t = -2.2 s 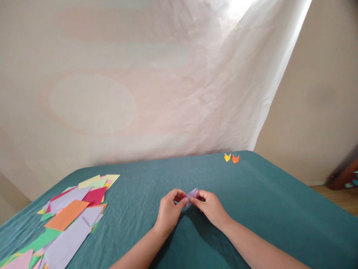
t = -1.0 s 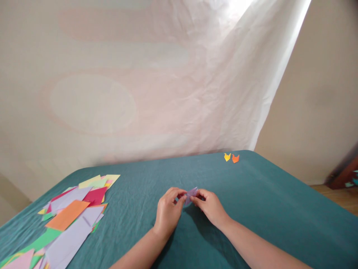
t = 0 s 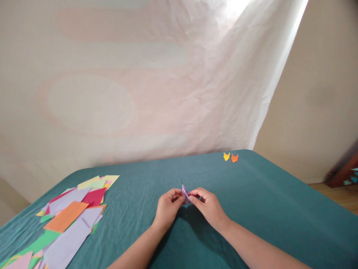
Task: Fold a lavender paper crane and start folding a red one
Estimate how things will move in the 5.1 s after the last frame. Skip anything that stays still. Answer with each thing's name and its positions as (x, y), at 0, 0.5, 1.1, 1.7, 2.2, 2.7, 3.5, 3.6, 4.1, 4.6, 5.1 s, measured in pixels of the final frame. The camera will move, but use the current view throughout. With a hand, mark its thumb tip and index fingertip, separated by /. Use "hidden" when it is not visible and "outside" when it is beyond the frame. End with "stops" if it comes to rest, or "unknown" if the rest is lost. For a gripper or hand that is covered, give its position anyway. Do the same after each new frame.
lavender folded paper crane: (186, 195) (186, 194) (186, 196) (186, 194) (186, 194) (188, 196) (188, 200) (189, 199) (191, 200) (183, 196) (187, 197)
left hand: (186, 196)/(187, 196) (189, 197)/(189, 198) (189, 198)/(191, 197) (187, 197)/(190, 200) (189, 196)/(193, 198) (188, 198)/(193, 200) (188, 199)/(190, 204) (190, 201)/(191, 204) (190, 201)/(190, 207) (185, 193)/(185, 195) (189, 197)/(189, 199)

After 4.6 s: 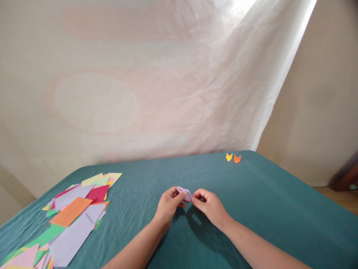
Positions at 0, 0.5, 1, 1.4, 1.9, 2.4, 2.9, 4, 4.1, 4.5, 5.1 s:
lavender folded paper crane: (185, 194) (189, 196) (190, 197) (193, 195) (195, 194) (194, 198) (194, 200) (191, 202) (191, 203) (191, 204) (191, 207)
left hand: (187, 192)/(187, 194) (191, 196)/(191, 197) (192, 198)/(192, 198) (193, 201)/(193, 204) (195, 207)/(194, 212) (191, 198)/(192, 201) (193, 201)/(193, 202) (192, 197)/(191, 203) (193, 198)/(192, 202) (193, 198)/(193, 202) (194, 201)/(191, 205)

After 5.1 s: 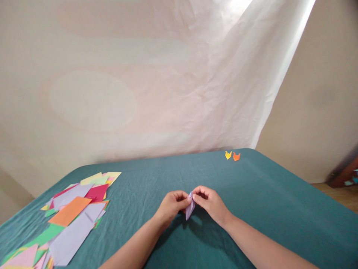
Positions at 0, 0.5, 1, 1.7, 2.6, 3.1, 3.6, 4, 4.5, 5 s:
lavender folded paper crane: (190, 205) (190, 207) (188, 205) (187, 205) (191, 203) (191, 205) (191, 205) (193, 200) (190, 198) (188, 200)
left hand: (194, 200)/(191, 204) (194, 202)/(192, 205) (191, 199)/(188, 204) (194, 205)/(196, 201) (191, 197)/(190, 201) (190, 196)/(190, 198) (190, 196)/(190, 199) (194, 201)/(193, 193) (190, 196)/(189, 197) (188, 196)/(189, 200)
right hand: (193, 196)/(192, 198) (193, 195)/(193, 198) (192, 198)/(190, 198) (192, 200)/(190, 197) (192, 196)/(191, 197) (192, 197)/(191, 200) (191, 198)/(192, 200) (194, 192)/(195, 195) (194, 196)/(193, 187) (193, 195)/(192, 198)

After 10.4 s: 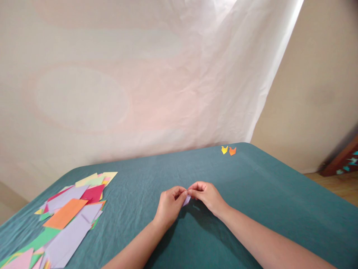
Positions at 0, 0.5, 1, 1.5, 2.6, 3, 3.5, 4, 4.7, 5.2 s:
left hand: (188, 192)/(190, 198) (188, 195)/(190, 199) (184, 189)/(186, 193) (187, 188)/(187, 192) (188, 190)/(187, 198) (189, 193)/(190, 193) (188, 190)/(187, 194) (188, 192)/(186, 192) (186, 194)/(186, 194) (185, 193)/(187, 194)

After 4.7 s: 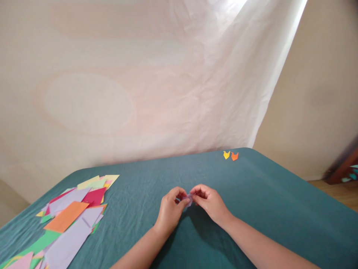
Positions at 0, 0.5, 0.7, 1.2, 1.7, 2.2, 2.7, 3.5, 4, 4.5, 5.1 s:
right hand: (192, 196)/(191, 195) (193, 199)/(189, 198) (192, 199)/(190, 198) (192, 197)/(191, 198) (192, 197)/(191, 197) (193, 196)/(193, 196) (192, 196)/(190, 197) (194, 193)/(194, 195) (191, 198)/(192, 202) (190, 200)/(193, 208) (189, 201)/(192, 209)

